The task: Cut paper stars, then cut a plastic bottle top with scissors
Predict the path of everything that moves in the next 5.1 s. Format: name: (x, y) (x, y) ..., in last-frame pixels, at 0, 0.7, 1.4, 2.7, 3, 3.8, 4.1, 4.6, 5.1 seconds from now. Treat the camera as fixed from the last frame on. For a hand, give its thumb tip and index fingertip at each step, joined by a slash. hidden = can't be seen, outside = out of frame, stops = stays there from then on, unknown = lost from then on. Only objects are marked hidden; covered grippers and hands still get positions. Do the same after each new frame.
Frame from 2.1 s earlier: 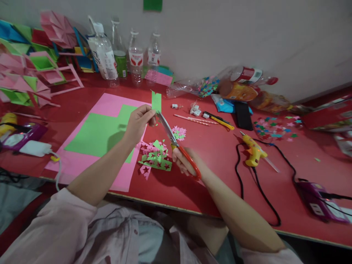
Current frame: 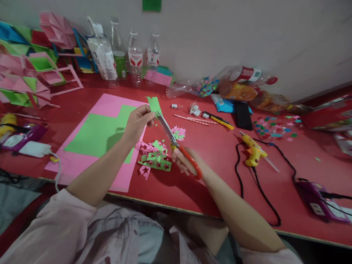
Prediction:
green paper strip: (155, 106) (157, 113) (156, 113) (153, 109) (158, 103) (164, 108) stops
left hand: (154, 114)/(151, 118) (157, 117)/(153, 127) (157, 118)/(152, 128) (156, 116)/(151, 120) (154, 111)/(151, 116) stops

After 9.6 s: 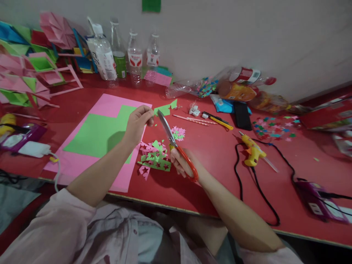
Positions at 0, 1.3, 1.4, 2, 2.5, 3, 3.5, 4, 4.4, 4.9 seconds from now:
green paper strip: (164, 109) (156, 108) (156, 108) (157, 109) (156, 109) (156, 109) (156, 109) (165, 117) (168, 117) (169, 115)

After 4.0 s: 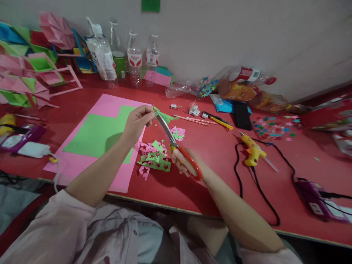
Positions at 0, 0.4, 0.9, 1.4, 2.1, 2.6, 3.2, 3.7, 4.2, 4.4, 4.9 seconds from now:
red-handled scissors: (175, 144) (174, 144) (173, 145) (173, 144) (174, 144) (177, 141) (202, 127) (224, 128) (221, 129) (217, 128) (205, 131)
green paper strip: (165, 117) (167, 117) (169, 115) (169, 114) (168, 115) (163, 114) (178, 136) (196, 126) (188, 126) (187, 129) (178, 133)
left hand: (155, 114)/(153, 117) (157, 113)/(155, 117) (157, 114)/(156, 118) (157, 115)/(156, 118) (156, 115)/(155, 118) (155, 115)/(154, 118) (171, 134)/(167, 137) (167, 132)/(166, 134) (176, 133)/(174, 130) (184, 134)/(179, 130) (183, 142)/(177, 147)
right hand: (169, 147)/(175, 160) (170, 147)/(172, 161) (169, 147)/(171, 162) (168, 146)/(172, 162) (168, 147)/(173, 161) (171, 144)/(175, 158) (184, 135)/(191, 145) (204, 129)/(209, 138) (201, 131)/(206, 147) (198, 132)/(204, 146) (186, 137)/(193, 151)

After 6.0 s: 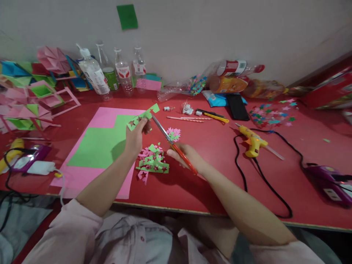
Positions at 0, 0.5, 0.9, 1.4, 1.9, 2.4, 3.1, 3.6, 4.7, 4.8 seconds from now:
green paper strip: (144, 117) (146, 120) (147, 120) (146, 120) (146, 120) (146, 120) (145, 120) (152, 119) (153, 124) (153, 124)
left hand: (146, 117)/(148, 123) (149, 120)/(150, 126) (150, 120)/(151, 125) (150, 119)/(151, 126) (149, 120)/(151, 127) (150, 120)/(150, 125) (148, 118)/(149, 120) (150, 118)/(148, 121) (153, 121)/(150, 128) (153, 121)/(150, 128)
right hand: (163, 152)/(176, 156) (163, 151)/(175, 158) (163, 147)/(171, 158) (164, 146)/(171, 158) (163, 146)/(171, 157) (163, 146)/(172, 156) (164, 145)/(174, 155) (164, 145)/(174, 154) (164, 145)/(168, 158) (163, 145)/(168, 159)

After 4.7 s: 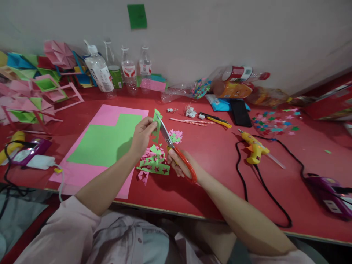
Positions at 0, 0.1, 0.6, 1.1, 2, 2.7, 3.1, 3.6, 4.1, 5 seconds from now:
red-handled scissors: (171, 144) (171, 144) (171, 146) (172, 144) (177, 139) (172, 144) stops
green paper strip: (157, 125) (157, 125) (157, 125) (155, 123) (159, 112) (141, 111) stops
left hand: (157, 122)/(153, 129) (157, 122)/(154, 129) (158, 121)/(154, 129) (156, 121)/(152, 127) (164, 126)/(162, 127) (149, 116)/(150, 125) stops

